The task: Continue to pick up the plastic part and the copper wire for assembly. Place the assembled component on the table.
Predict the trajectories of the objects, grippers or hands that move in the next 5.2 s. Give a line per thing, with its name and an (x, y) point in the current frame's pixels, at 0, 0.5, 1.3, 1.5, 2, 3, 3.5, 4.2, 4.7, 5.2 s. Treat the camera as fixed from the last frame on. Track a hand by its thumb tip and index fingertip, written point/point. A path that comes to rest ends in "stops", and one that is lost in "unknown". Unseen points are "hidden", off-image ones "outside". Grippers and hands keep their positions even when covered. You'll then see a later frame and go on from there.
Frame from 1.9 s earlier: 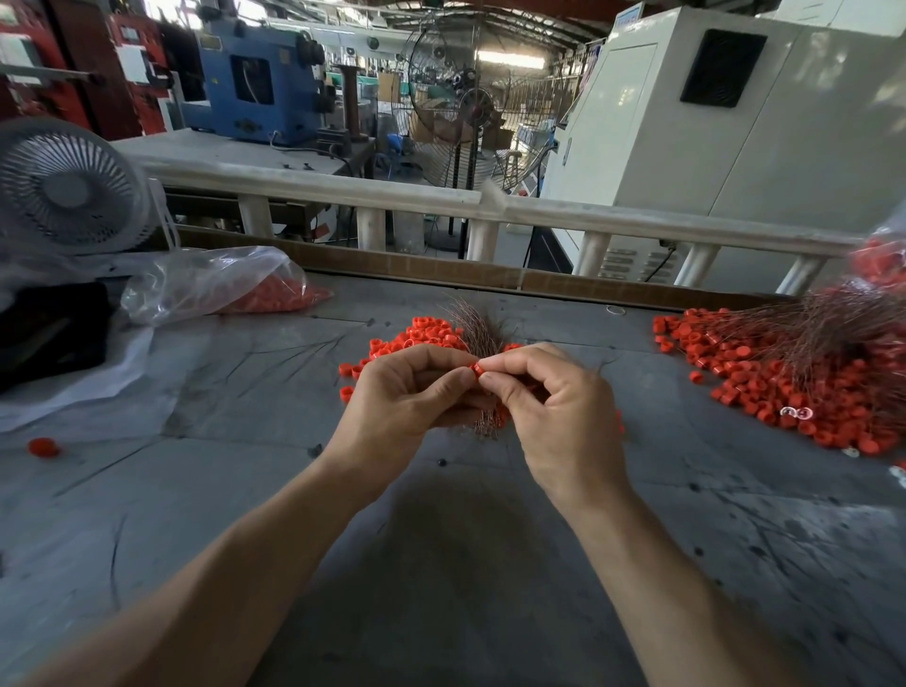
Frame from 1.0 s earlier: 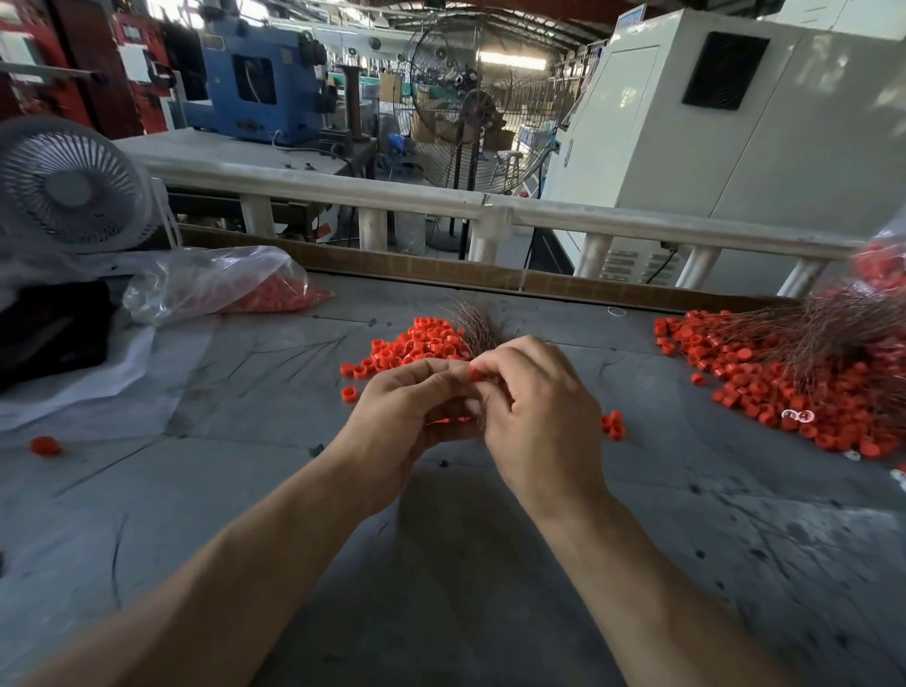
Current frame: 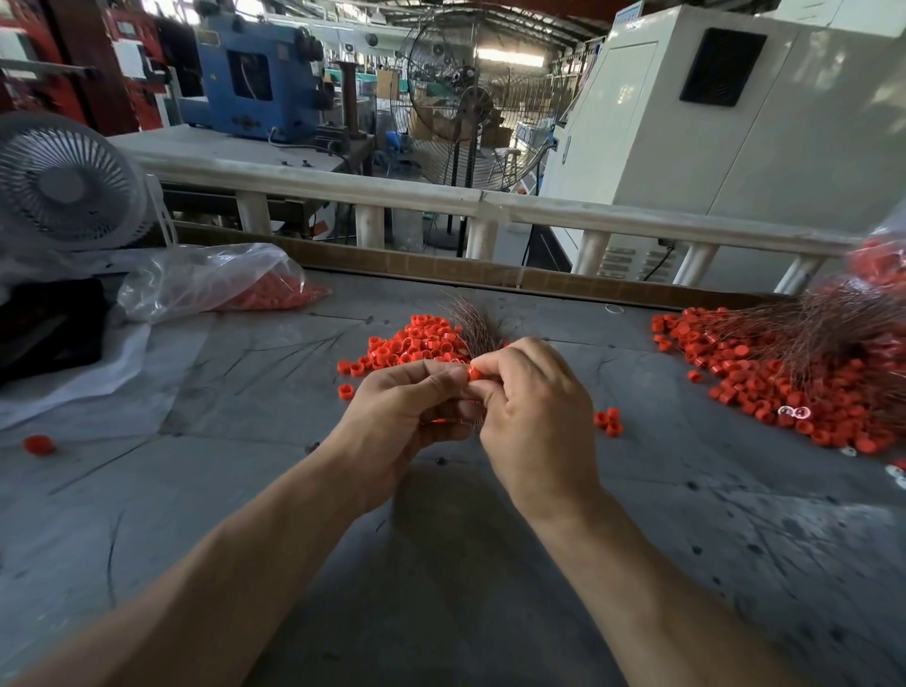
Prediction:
red plastic seal with wire: (474, 374) (469, 369) (467, 380) (466, 376) (469, 373) hidden hidden (624, 433) stops
left hand: (463, 376)/(475, 385) (461, 368)/(474, 381) (458, 377)/(469, 390) (457, 373)/(471, 388) (453, 375)/(465, 374) (429, 386)/(431, 394) (437, 402)/(435, 403) (481, 422)/(456, 429) (500, 421)/(478, 445) (511, 485)/(502, 495)
right hand: (481, 384)/(482, 377) (470, 374)/(476, 364) (474, 382)/(483, 393) (471, 376)/(479, 384) (462, 383)/(462, 355) (573, 386)/(577, 382) (582, 398)/(586, 398) (498, 381)/(498, 387) (481, 379)/(482, 411) (504, 390)/(502, 396)

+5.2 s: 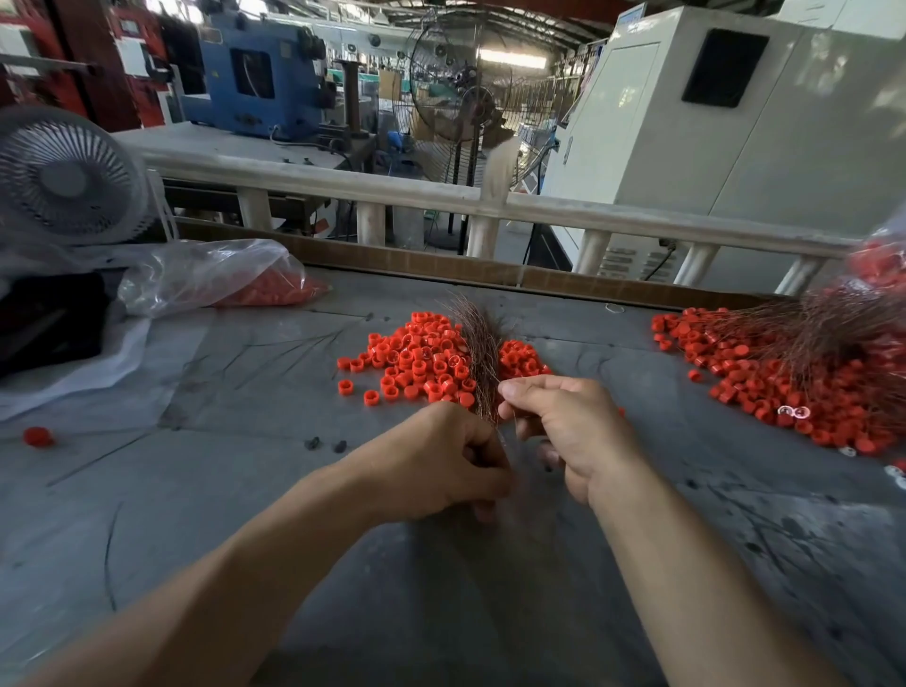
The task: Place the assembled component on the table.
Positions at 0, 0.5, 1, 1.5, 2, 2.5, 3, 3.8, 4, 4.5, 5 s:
red plastic cap: hidden hidden hidden (430, 387) (467, 365) (471, 366) (470, 363) (468, 369) (469, 367) (462, 353) (460, 355)
thin copper wire: (503, 402) (521, 387) (508, 386) (497, 378) (482, 368) (484, 369) (480, 372) (482, 371) (483, 370) (482, 365) hidden
left hand: (510, 481)/(501, 491) (438, 395)/(438, 392) (452, 402)/(454, 384) (451, 387)/(448, 382) (463, 381)/(466, 360) (460, 379)/(475, 359) (462, 378)/(474, 352) (452, 379)/(471, 361) (456, 377)/(473, 366) (455, 360)/(466, 353) (451, 359)/(462, 353)
right hand: (503, 387)/(501, 393) (524, 381)/(520, 385) (508, 381)/(511, 390) (499, 372)/(500, 382) (489, 366)/(487, 373) (490, 367)/(486, 374) (483, 368)/(481, 378) (496, 374)/(484, 380) (499, 376)/(481, 379) (499, 368)/(488, 375) (520, 388)/(519, 385)

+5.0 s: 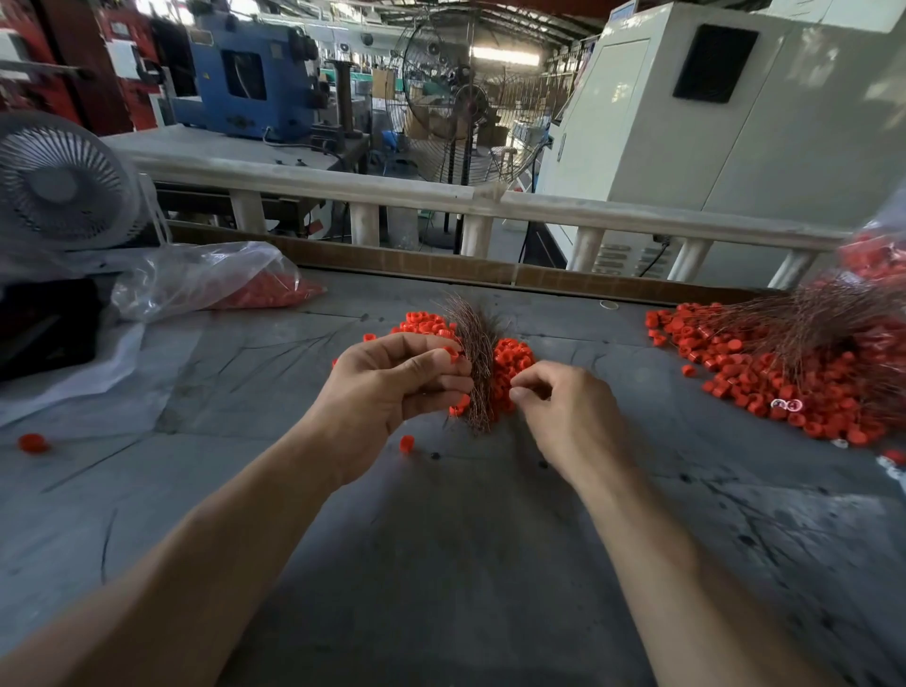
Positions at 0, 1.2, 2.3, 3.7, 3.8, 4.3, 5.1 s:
red plastic cap: (453, 354) (466, 362) (460, 357) (468, 360) (471, 359) (456, 359) (458, 371)
left hand: (444, 358)/(455, 353) (456, 369)/(466, 364) (456, 366)/(464, 363) (453, 362)/(467, 370) (456, 363)/(469, 371) (441, 360)/(454, 357) (444, 359)/(449, 371)
right hand: (515, 386)/(514, 383) (482, 362)/(478, 358) (470, 377)/(463, 361) (472, 365)/(476, 360) (478, 362)/(479, 359) (454, 367)/(454, 346) (457, 377)/(452, 356)

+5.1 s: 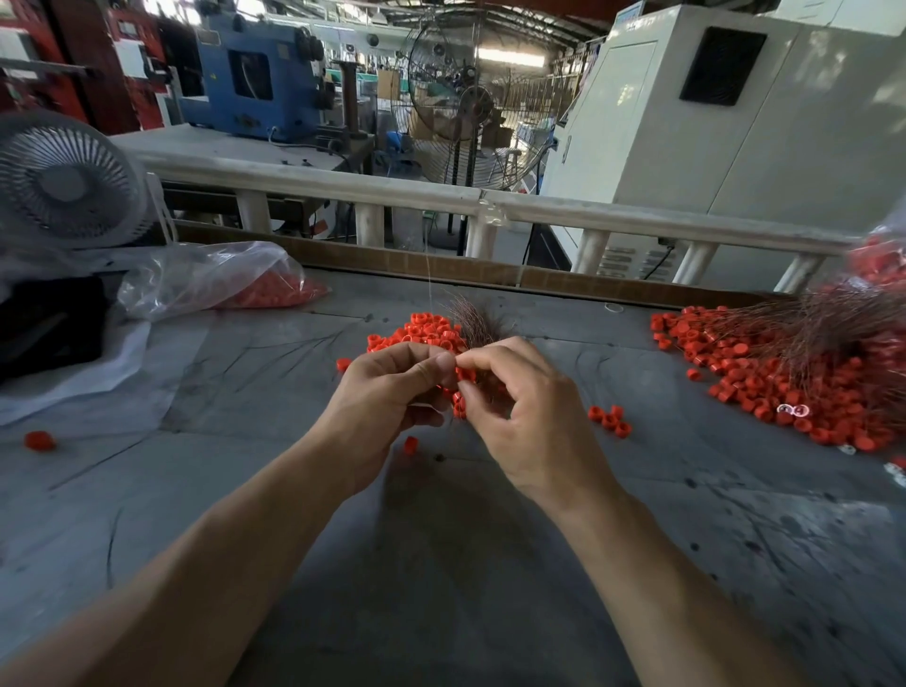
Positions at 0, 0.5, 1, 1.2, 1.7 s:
red plastic cap: (463, 373) (458, 377) (493, 378) (565, 382) hidden
thin copper wire: (430, 305) (440, 344) hidden hidden hidden
left hand: (449, 360)/(454, 373) (443, 357)/(449, 364) (426, 352)/(429, 360) (439, 374)/(423, 393) (428, 437)/(420, 425)
right hand: (462, 379)/(457, 358) (460, 390)/(452, 369) (490, 382)/(486, 368) (563, 380)/(561, 373) (595, 411)/(584, 403)

